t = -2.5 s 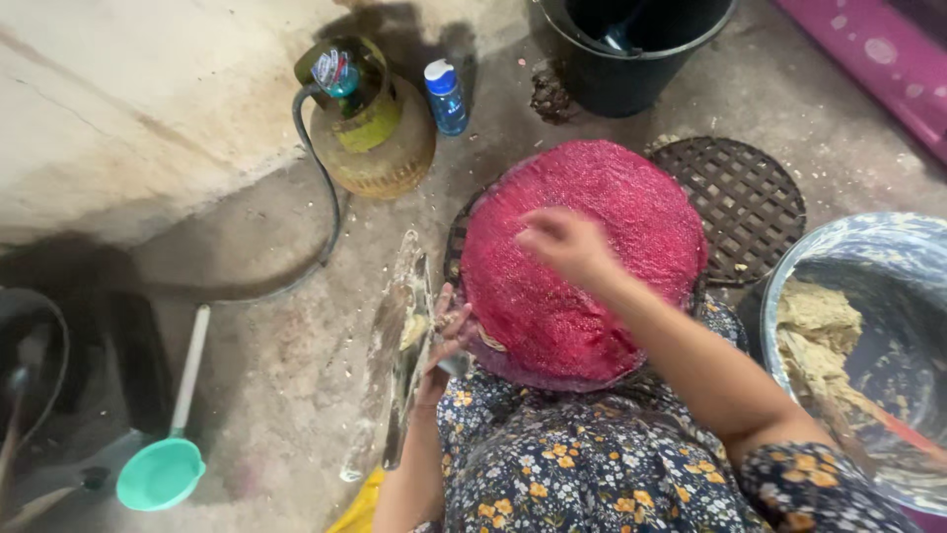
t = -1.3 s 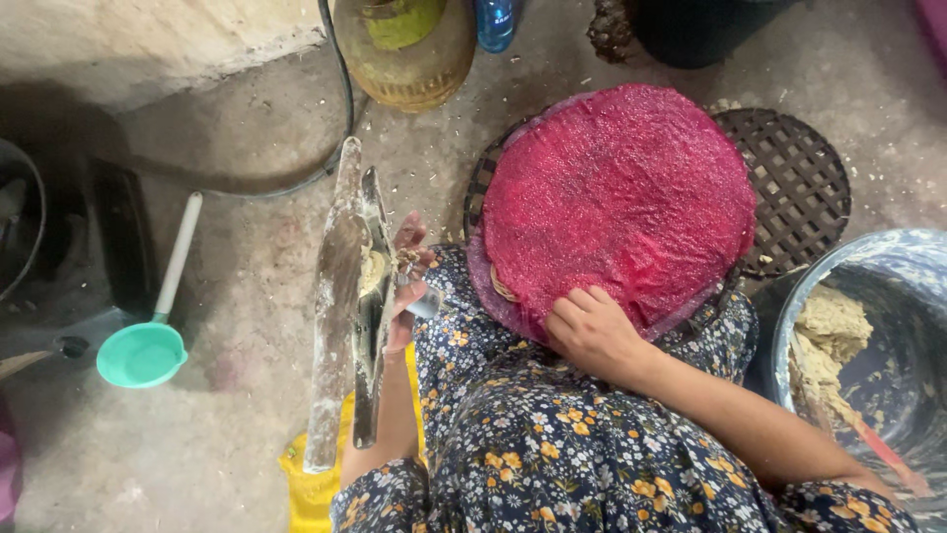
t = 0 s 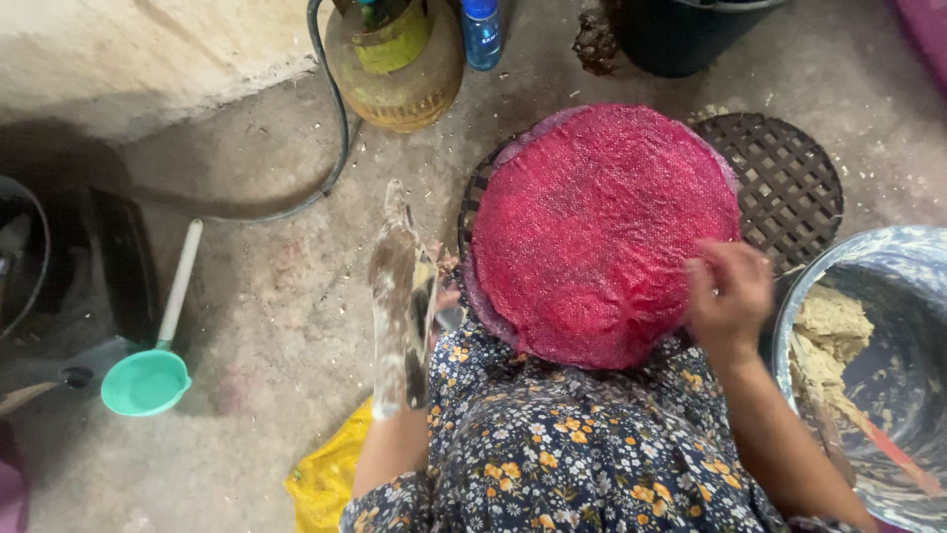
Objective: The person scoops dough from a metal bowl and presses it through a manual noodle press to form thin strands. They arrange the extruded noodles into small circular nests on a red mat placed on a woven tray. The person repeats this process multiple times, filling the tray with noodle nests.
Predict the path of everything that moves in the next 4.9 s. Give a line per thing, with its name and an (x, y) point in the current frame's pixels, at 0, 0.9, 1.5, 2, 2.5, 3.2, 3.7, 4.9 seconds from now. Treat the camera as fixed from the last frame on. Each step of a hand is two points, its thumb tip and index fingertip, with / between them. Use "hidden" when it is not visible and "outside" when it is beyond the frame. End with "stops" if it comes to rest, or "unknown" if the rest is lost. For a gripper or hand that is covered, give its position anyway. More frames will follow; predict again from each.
noodle press half with metal barrel: (422, 296) (531, 241) (582, 289) (576, 281) (564, 275) (579, 307) (604, 277) (690, 290)
noodle press half with plunger: (394, 289) (562, 219) (608, 273) (611, 276) (604, 278) (623, 313) (647, 286) outside
left hand: (459, 291)/(425, 240) (561, 252)/(539, 216) (442, 119)/(514, 90) (427, 95)/(496, 67) (415, 95)/(481, 64) (607, 275)/(618, 277) (563, 299)/(557, 298) (678, 289)/(676, 276)
right hand: (689, 266)/(704, 250) (657, 323)/(587, 323) (652, 296)/(611, 334) (712, 350)/(699, 370) (711, 355)/(688, 360) (713, 397)/(686, 378) (719, 377)/(693, 366) outside

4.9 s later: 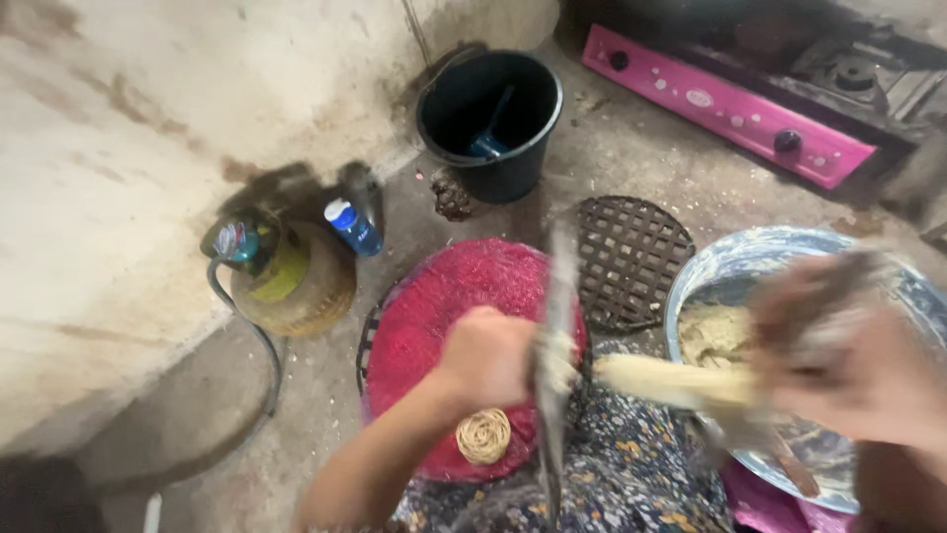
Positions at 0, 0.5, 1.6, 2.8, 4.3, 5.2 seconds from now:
noodle press half with metal barrel: (555, 363) (541, 342) (446, 328) (656, 331) (554, 253) (583, 257)
noodle press half with plunger: (784, 370) (773, 337) (612, 324) hidden (609, 322) (633, 328)
wooden dough spatula: (784, 459) hidden (761, 418) (800, 290) (734, 233) (667, 282)
left hand: (544, 366)/(541, 356) (605, 370)/(605, 310) (508, 349)/(495, 308) (669, 326)/(667, 293) (570, 268)/(560, 242) (594, 270)/(584, 240)
right hand: (735, 351)/(743, 326) (910, 381)/(927, 336) (782, 439)/(775, 433) (873, 314)/(838, 243) (840, 250)/(836, 216) (706, 309)/(712, 284)

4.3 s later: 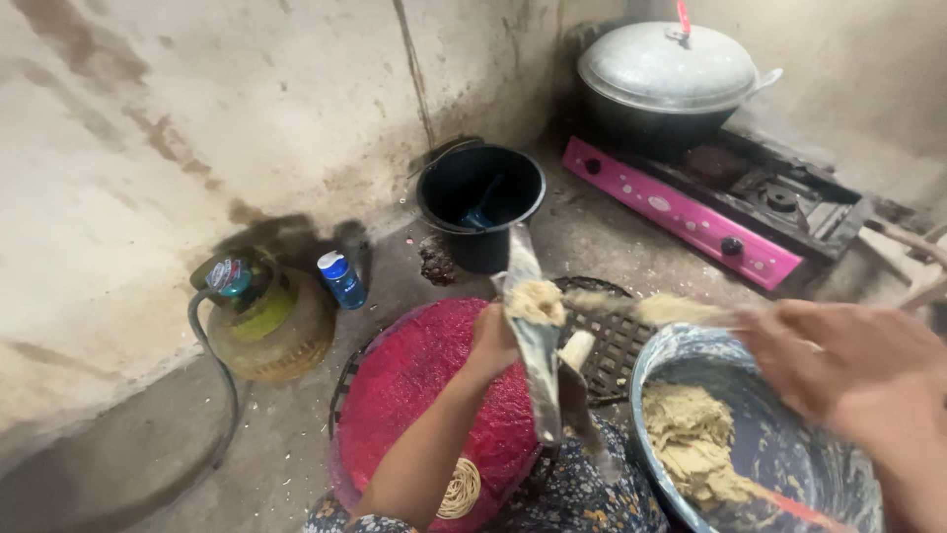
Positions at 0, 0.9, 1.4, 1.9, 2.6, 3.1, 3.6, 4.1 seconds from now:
noodle press half with metal barrel: (533, 323) (557, 329) (686, 374) (615, 338) (440, 368) (371, 382) (388, 383) (381, 386)
noodle press half with plunger: (577, 388) (597, 395) (675, 466) (635, 426) (578, 383) (477, 378) (461, 369) (479, 353)
wooden dough spatula: (673, 311) (626, 351) (753, 386) (745, 492) hidden hidden hidden hidden
left hand: (545, 336)/(538, 313) (566, 341)/(559, 315) (683, 379)/(682, 360) (632, 339)/(634, 342) (464, 394)/(478, 358) (393, 412)/(382, 349) (402, 409)/(389, 353) (399, 401)/(382, 349)
right hand: (749, 331)/(743, 304) (656, 377)/(660, 355) (775, 419)/(786, 403) (757, 507)/(763, 503) (612, 366)/(552, 387) (489, 368)/(461, 384) (483, 353)/(445, 381) (491, 350)/(468, 356)

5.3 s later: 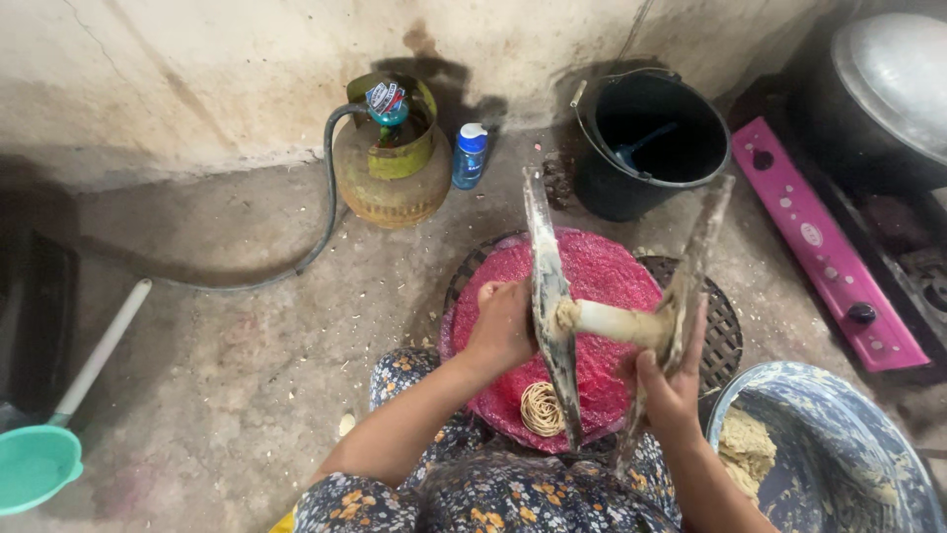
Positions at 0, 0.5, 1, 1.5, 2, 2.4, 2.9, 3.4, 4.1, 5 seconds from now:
noodle press half with metal barrel: (553, 314) (554, 323) (537, 325) (546, 350) (545, 344) (541, 349) (542, 361) (551, 347) (488, 326) (330, 406)
noodle press half with plunger: (673, 323) (631, 322) (584, 306) (589, 324) (593, 333) (594, 351) (596, 369) (602, 358) (533, 325) (274, 417)
left hand: (549, 324)/(542, 291) (556, 341)/(549, 303) (550, 345)/(540, 282) (428, 202)/(496, 173) (408, 210)/(469, 175) (407, 215)/(471, 178) (418, 226)/(490, 206) (531, 340)/(534, 351) (488, 359)/(478, 292) (311, 407)/(310, 365)
right hand: (643, 359)/(697, 303) (599, 388)/(656, 320) (633, 397)/(588, 358) (663, 373)/(593, 385) (666, 391)/(635, 394) (669, 419)/(640, 404) (677, 446)/(644, 426) (659, 437)/(630, 415) (587, 413)/(562, 388) (544, 361)/(532, 361)

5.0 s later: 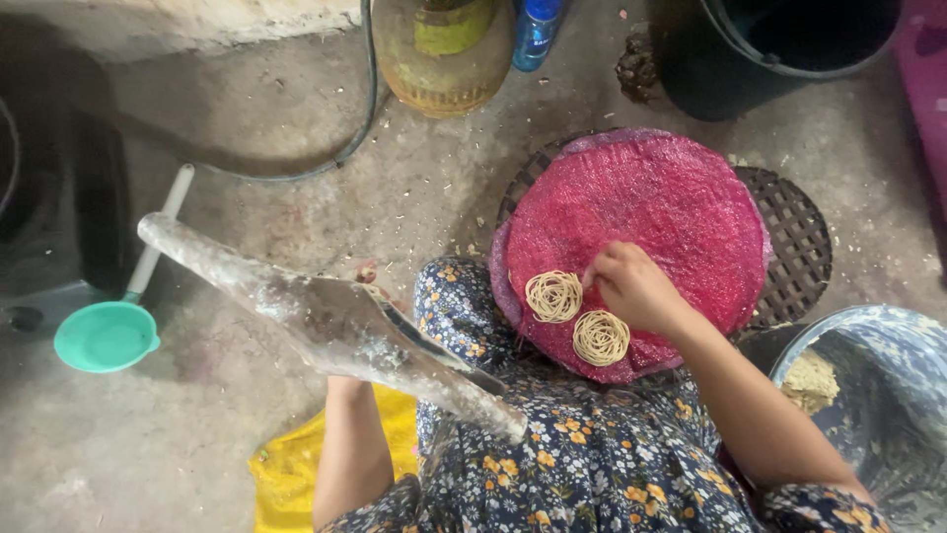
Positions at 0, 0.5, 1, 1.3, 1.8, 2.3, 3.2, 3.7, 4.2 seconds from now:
noodle press half with metal barrel: (382, 311) (393, 310) (569, 235) (594, 209) (599, 197) (595, 204) (595, 216) (631, 195) (455, 205)
noodle press half with plunger: (329, 318) (373, 309) (620, 213) (641, 195) (632, 185) (631, 195) (630, 217) (671, 193) (472, 193)
left hand: (363, 311)/(361, 269) (405, 312)/(405, 270) (496, 113)/(533, 91) (450, 19)/outside (441, 17)/outside (421, 7)/outside (576, 210)/(584, 213) (569, 226)/(566, 209) (486, 216)/(474, 190)
right hand: (607, 284)/(593, 282) (607, 348)/(573, 326) (701, 306)/(660, 309) (706, 234)/(666, 271) (700, 228)/(677, 263) (699, 249)/(685, 269) (688, 279)/(666, 289) (707, 262)/(679, 282) (568, 227)/(542, 218)

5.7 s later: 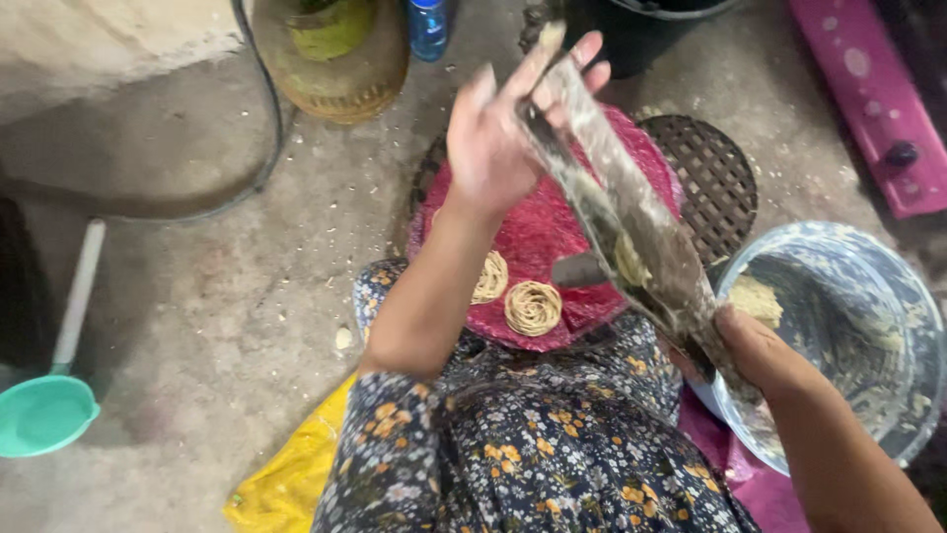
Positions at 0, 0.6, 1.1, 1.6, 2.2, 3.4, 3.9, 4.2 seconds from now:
noodle press half with metal barrel: (614, 259) (629, 266) (657, 289) (646, 310) (636, 285) (665, 186) (546, 268) (495, 218)
noodle press half with plunger: (658, 249) (665, 271) (687, 284) (674, 307) (662, 285) (780, 97) (701, 262) (863, 296)
left hand: (489, 81)/(575, 46) (549, 83)/(601, 74) (568, 76)/(617, 68) (548, 111)/(596, 108) (608, 243)/(606, 250) (626, 178)/(623, 153) (530, 284)/(539, 286) (518, 206)/(532, 179)
right hand: (724, 304)/(670, 339) (713, 329)/(698, 347) (736, 351)/(719, 338) (716, 375)/(699, 349) (716, 359)/(696, 335) (724, 185)/(830, 69) (666, 326)/(677, 266) outside

